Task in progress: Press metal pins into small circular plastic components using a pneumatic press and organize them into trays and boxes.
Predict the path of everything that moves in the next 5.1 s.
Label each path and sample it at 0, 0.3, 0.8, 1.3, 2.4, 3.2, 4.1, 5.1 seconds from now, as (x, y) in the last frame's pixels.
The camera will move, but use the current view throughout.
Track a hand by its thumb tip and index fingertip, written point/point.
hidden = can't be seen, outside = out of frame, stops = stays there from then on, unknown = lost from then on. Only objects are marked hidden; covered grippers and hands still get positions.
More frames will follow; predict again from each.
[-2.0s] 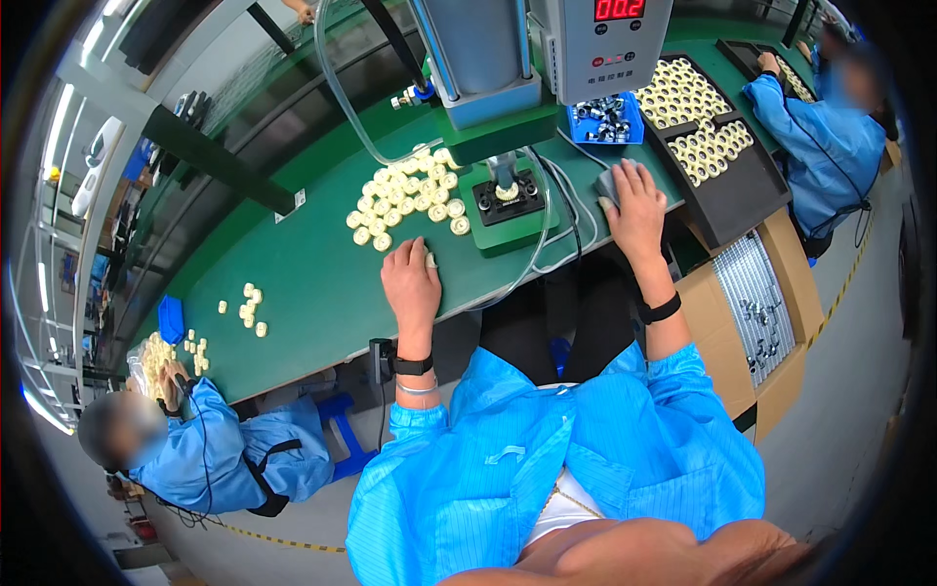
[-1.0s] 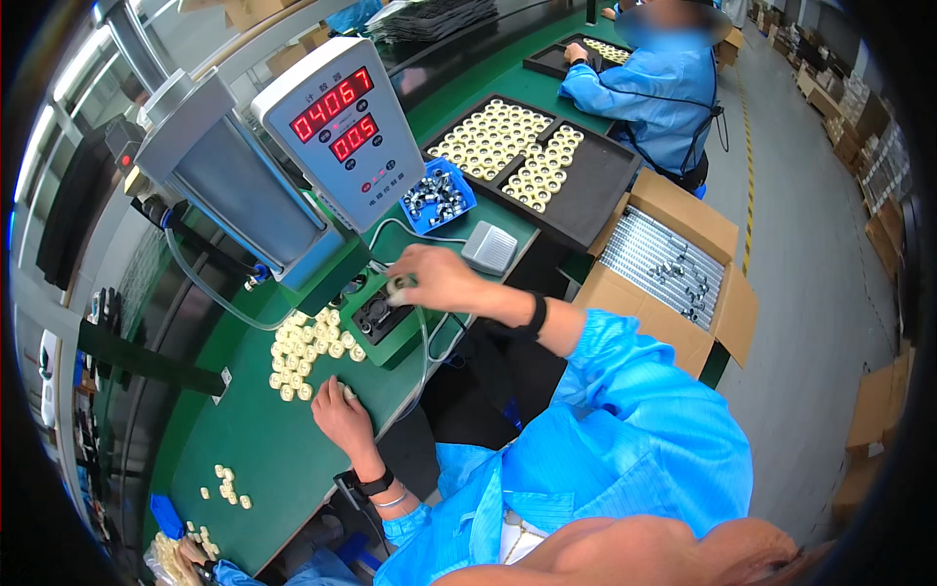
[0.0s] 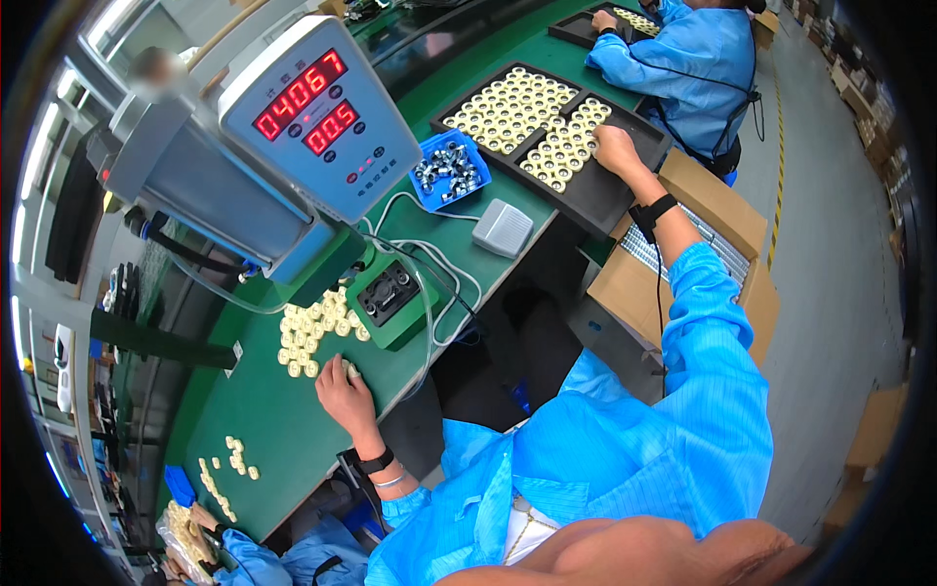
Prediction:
cream plastic disc: (350, 368) (350, 359) (369, 299) (365, 310) (352, 307) stops
small metal pin: hidden hidden hidden hidden (406, 249) (361, 267) hidden hidden
left hand: (349, 374)/(337, 356) (368, 355)/(347, 337) (392, 285)/(382, 267) (391, 287)/(388, 266) (372, 334)/(342, 299) (343, 381)/(326, 370) (351, 378)/(332, 367) (352, 384)/(333, 370)
right hand: (599, 143)/(594, 136) (587, 149)/(579, 126) (496, 213)/(486, 190) (462, 172)/(458, 174) (417, 253)/(403, 236) (381, 270)/(367, 249) (500, 250)/(493, 218) (405, 290)/(382, 246)

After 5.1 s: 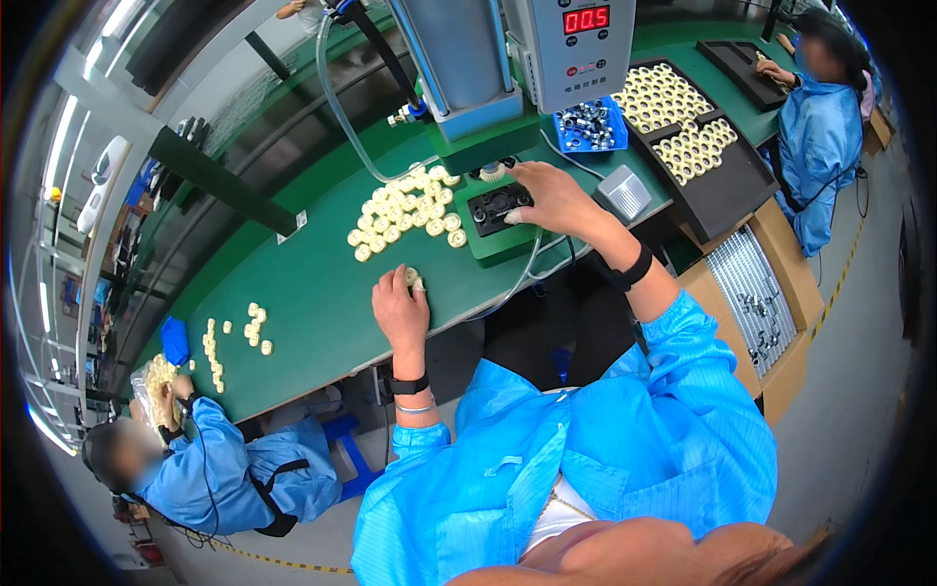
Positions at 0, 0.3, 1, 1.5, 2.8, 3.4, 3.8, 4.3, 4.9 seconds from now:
cream plastic disc: (492, 173) (493, 173) (715, 146) (722, 156) hidden hidden hidden hidden hidden
cream plastic disc: (411, 275) (429, 259) (481, 209) (495, 206) stops
cream plastic disc: hidden hidden hidden hidden hidden hidden (443, 222) (423, 270) (422, 284)
small metal pin: hidden hidden hidden hidden hidden hidden (578, 143) (507, 180) (492, 167)
right hand: (515, 212)/(510, 162) (493, 189)/(491, 163) (707, 154)/(709, 136) (721, 167)/(723, 159) (602, 132)/(601, 133) (611, 122)/(604, 117) (587, 141)/(576, 124) (527, 188)/(514, 170) (506, 173)/(495, 161)

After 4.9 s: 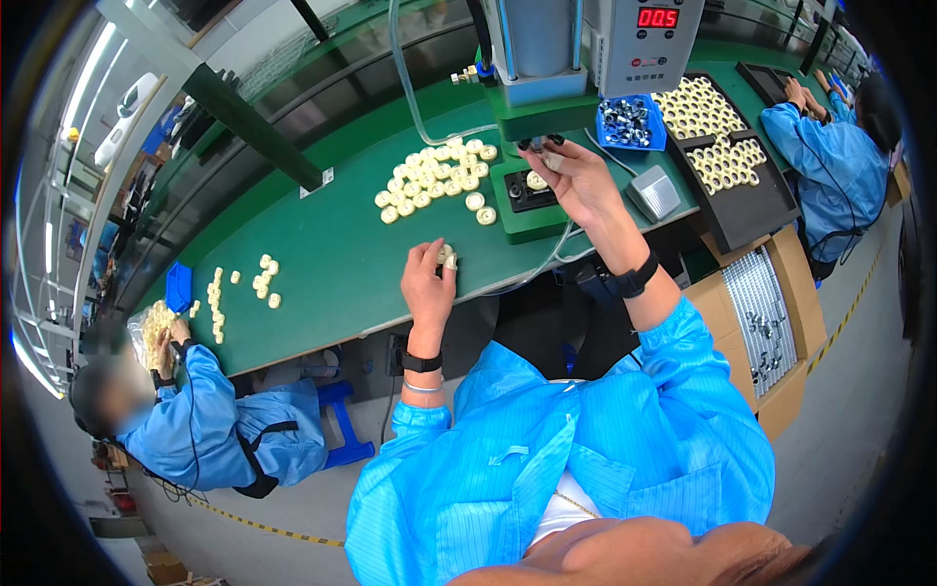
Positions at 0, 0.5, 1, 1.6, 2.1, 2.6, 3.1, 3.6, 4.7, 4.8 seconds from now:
cream plastic disc: (537, 180) (537, 180) (537, 180) (537, 180) (537, 180) (696, 144) (761, 177) (759, 170) hidden hidden
cream plastic disc: (445, 253) (449, 255) (449, 256) (451, 258) (455, 254) (473, 234) (494, 209) (534, 177) stops
right hand: (547, 153)/(538, 140) (558, 167)/(547, 135) (636, 200)/(642, 174) (637, 203)/(646, 172) (569, 167)/(571, 133) (688, 152)/(690, 137) (757, 176)/(756, 171) (756, 170)/(759, 159) (702, 223)/(697, 197) (707, 222)/(702, 198)

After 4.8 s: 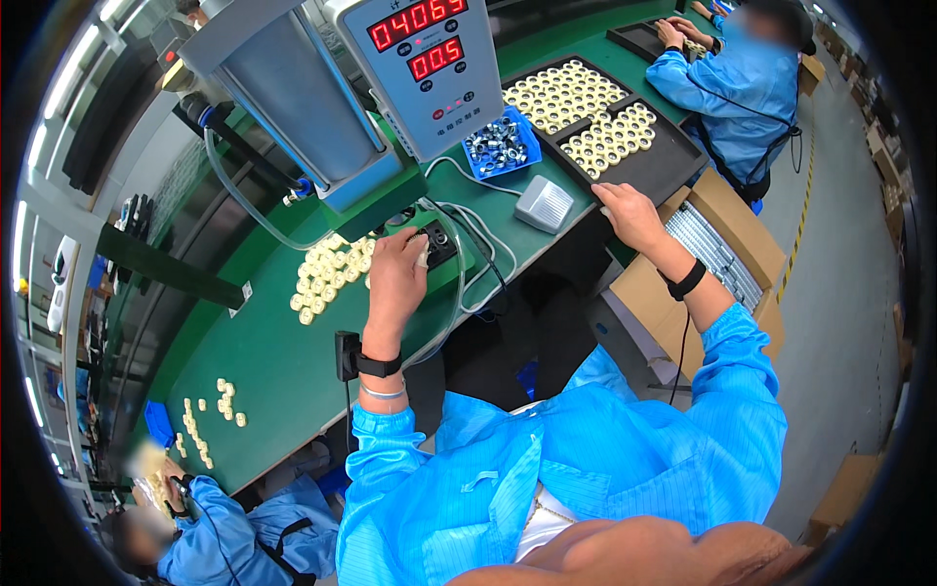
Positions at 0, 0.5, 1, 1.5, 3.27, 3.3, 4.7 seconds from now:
cream plastic disc: (422, 243) (420, 245) (420, 245) (420, 245) (420, 245) (420, 245) (403, 223)
cream plastic disc: hidden hidden (383, 275) (382, 318) stops
small metal pin: hidden hidden (490, 173) (407, 217) hidden hidden hidden
left hand: (420, 261)/(424, 239) (385, 285)/(374, 254) (391, 301)/(387, 278) (386, 328)/(371, 303) (391, 332)/(379, 311) stops
right hand: (611, 209)/(597, 188) (521, 155)/(517, 152) (497, 172)/(488, 160) (419, 227)/(408, 208) (535, 226)/(534, 184) (535, 226)/(534, 183) (407, 244)/(403, 216)

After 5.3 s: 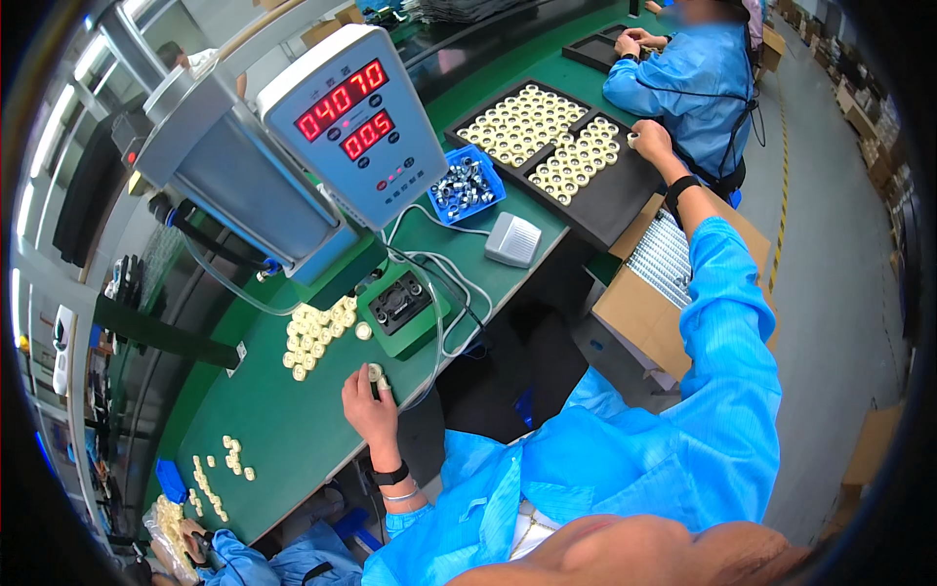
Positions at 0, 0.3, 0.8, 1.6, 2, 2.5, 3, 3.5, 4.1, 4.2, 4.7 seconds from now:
cream plastic disc: (375, 372) (374, 370) (373, 372) (392, 299) stops
cream plastic disc: (363, 331) (363, 331) (363, 331) hidden hidden (369, 326) (370, 326) (360, 342) (367, 362) stops
small metal pin: hidden hidden hidden hidden hidden hidden hidden (476, 183) (440, 230) (434, 239) (384, 266)
left hand: (380, 384)/(366, 367) (377, 388)/(364, 368) (376, 388)/(364, 368) (403, 303)/(393, 285) (384, 310)/(372, 291) (377, 341)/(367, 319) (373, 337)/(365, 321) (363, 346)/(357, 339) (372, 371)/(361, 353) (373, 374)/(361, 355) (378, 378)/(363, 357)
right hand: (634, 142)/(634, 130) (627, 142)/(621, 136) (628, 139)/(617, 126) (528, 255)/(515, 238) (511, 251)/(508, 219) (474, 190)/(471, 188) (477, 187)/(473, 178) (479, 183)/(475, 182) (445, 240)/(429, 210) (437, 249)/(420, 219) (396, 261)/(384, 263)

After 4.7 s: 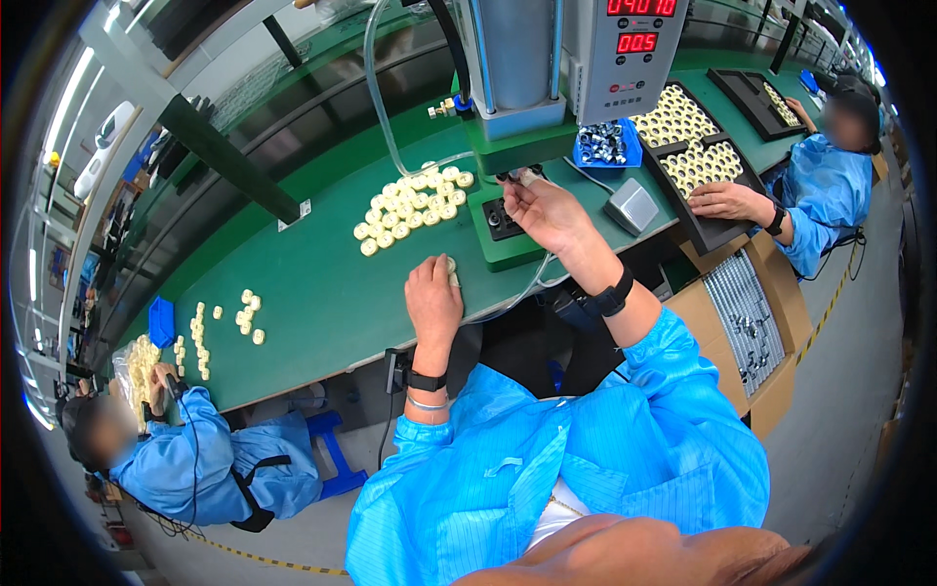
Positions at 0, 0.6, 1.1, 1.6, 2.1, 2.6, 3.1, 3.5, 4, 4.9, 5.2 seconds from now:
cream plastic disc: (518, 203) (518, 203) (518, 203) (518, 203) (518, 203) (525, 174) (657, 188) (718, 208) stops
cream plastic disc: hidden hidden hidden hidden hidden hidden (365, 251) (381, 264) (378, 271) (511, 204) (512, 208)
left hand: (448, 282)/(444, 255) (449, 281)/(445, 255) (447, 284)/(444, 259) (449, 281)/(445, 257) (448, 282)/(444, 258) (394, 261)/(375, 233) (369, 263)/(363, 239) (382, 275)/(377, 255) (381, 283)/(375, 262) (512, 213)/(509, 194) (515, 214)/(513, 196)
right hand: (527, 174)/(514, 172) (534, 184)/(518, 174) (577, 206)/(579, 176) (616, 217)/(621, 186) (611, 210)/(626, 176) (523, 188)/(518, 164) (650, 202)/(655, 179) (713, 220)/(722, 207) (707, 216)/(712, 207) (619, 215)/(620, 196) (615, 171)/(613, 155)

